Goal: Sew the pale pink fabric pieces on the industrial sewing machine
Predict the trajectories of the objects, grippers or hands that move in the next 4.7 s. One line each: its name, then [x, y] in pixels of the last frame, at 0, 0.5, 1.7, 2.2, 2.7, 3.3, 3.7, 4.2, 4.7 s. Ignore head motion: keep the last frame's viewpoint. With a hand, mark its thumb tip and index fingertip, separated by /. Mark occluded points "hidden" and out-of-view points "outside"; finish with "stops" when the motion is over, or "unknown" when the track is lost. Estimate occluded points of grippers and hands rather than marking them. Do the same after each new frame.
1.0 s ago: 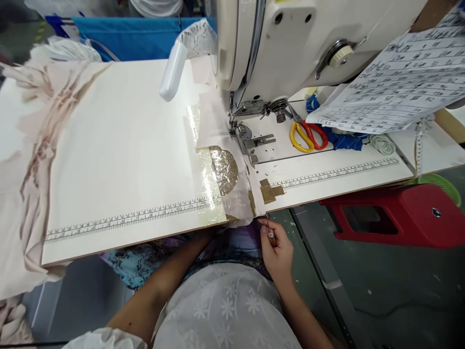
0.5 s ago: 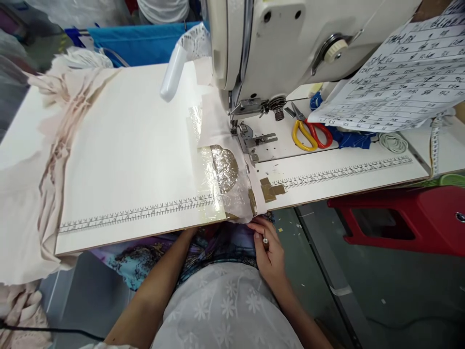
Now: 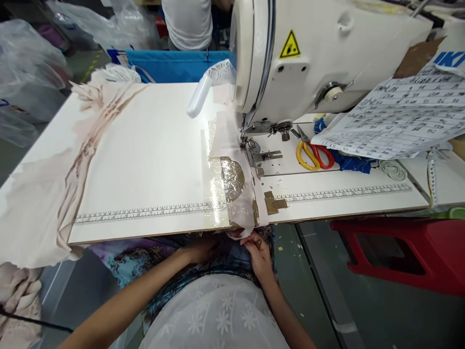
wooden-handled awl: [259, 243] [284, 260] [288, 246] [290, 237] [352, 287] [279, 243] [282, 254] [249, 265] [267, 176]
pale pink fabric piece: [243, 199] [245, 197] [250, 195] [252, 192] [251, 186] [255, 195] [254, 199] [238, 180] [248, 189]
right hand: [246, 237]/[241, 245] [268, 248]/[257, 240] [270, 237]/[262, 241] [275, 229]/[261, 226] [329, 268]/[323, 265] [271, 234]/[260, 231] [270, 246]/[258, 237] [239, 248]/[216, 228] [274, 182]/[264, 177]

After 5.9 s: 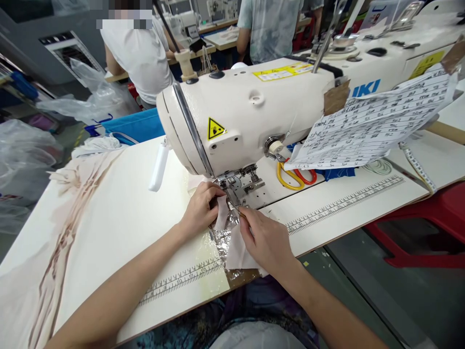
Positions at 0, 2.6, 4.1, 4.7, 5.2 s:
wooden-handled awl: [239, 212] hidden [264, 243] [252, 229] [249, 225]
pale pink fabric piece: [232, 238] [255, 260] [241, 266] [235, 255] [235, 251]
left hand: [224, 197]/[225, 198] [222, 214]/[228, 199] [215, 204]/[227, 198] [217, 208]/[228, 202] [218, 208]/[225, 195]

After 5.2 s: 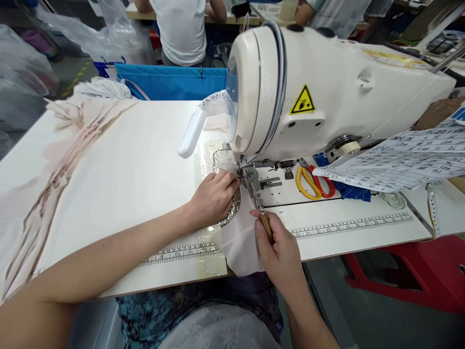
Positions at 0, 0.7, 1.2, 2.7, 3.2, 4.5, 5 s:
wooden-handled awl: [264, 219] [257, 242] [256, 204] [252, 201] [251, 199] [271, 270] [269, 260]
pale pink fabric piece: [241, 240] [235, 238] [238, 222] [234, 217] [235, 215] [247, 242] [246, 244]
left hand: [232, 194]/[240, 182] [237, 177]/[237, 183] [234, 178]/[239, 182] [237, 180]/[237, 182] [235, 176]/[234, 182] [238, 205]/[247, 191] [240, 207]/[246, 191]
right hand: [258, 221]/[249, 214] [251, 243]/[241, 229] [261, 208]/[253, 201] [256, 205]/[250, 195] [255, 206]/[250, 196] [275, 277]/[262, 260] [275, 267]/[262, 251]

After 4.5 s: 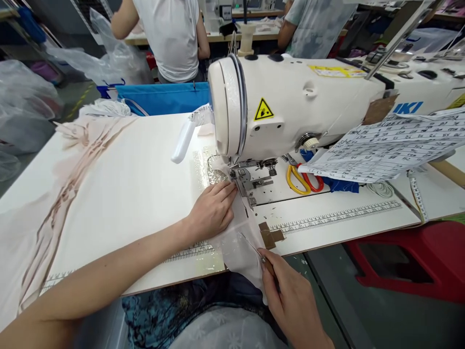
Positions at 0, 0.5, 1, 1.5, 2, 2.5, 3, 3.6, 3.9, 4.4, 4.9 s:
wooden-handled awl: [264, 261] [262, 252] [257, 245] [253, 235] [247, 220] [247, 226] [269, 235] [275, 234] [275, 234] [274, 229] [244, 223]
pale pink fabric piece: [241, 238] [240, 238] [243, 233] [238, 228] [232, 220] [229, 206] [219, 176] [215, 174] [213, 171] [211, 168] [209, 162]
left hand: [232, 205]/[240, 191] [234, 206]/[239, 191] [236, 212]/[240, 194] [236, 213]/[240, 194] [228, 199]/[234, 185] [236, 208]/[239, 194] [237, 211]/[239, 196] [238, 212]/[240, 197] [238, 212]/[240, 196] [238, 208]/[238, 192] [233, 201]/[234, 188]
right hand: [268, 267]/[256, 253] [266, 257]/[255, 244] [262, 252]/[251, 238] [259, 241]/[248, 229] [252, 227]/[243, 218] [251, 231]/[243, 223] [268, 240]/[260, 228] [271, 238]/[264, 228] [271, 238]/[264, 228] [271, 236]/[270, 218] [238, 218]/[231, 211]

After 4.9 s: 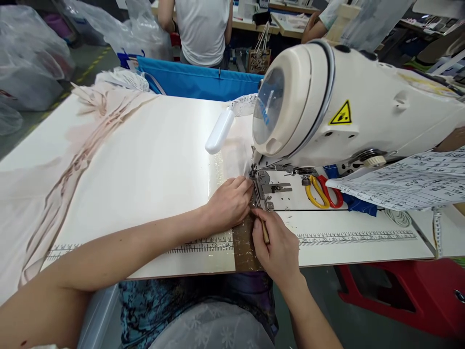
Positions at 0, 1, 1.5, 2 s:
wooden-handled awl: [264, 228] [251, 214] [250, 217] [249, 221]
pale pink fabric piece: hidden hidden [21, 198] [33, 217]
left hand: [251, 202]/[252, 189] [242, 192]/[249, 184] [24, 212]/[31, 205] [46, 235]/[69, 234]

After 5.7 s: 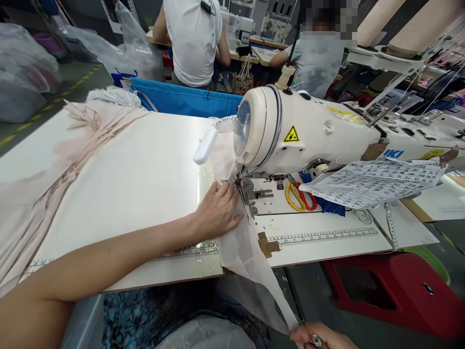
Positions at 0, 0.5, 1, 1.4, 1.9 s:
wooden-handled awl: hidden hidden [292, 303] [281, 281] [267, 257]
pale pink fabric piece: [246, 252] [245, 246] [241, 233] [239, 219] [223, 180]
left hand: [243, 213]/[238, 189] [242, 217]/[241, 201] stops

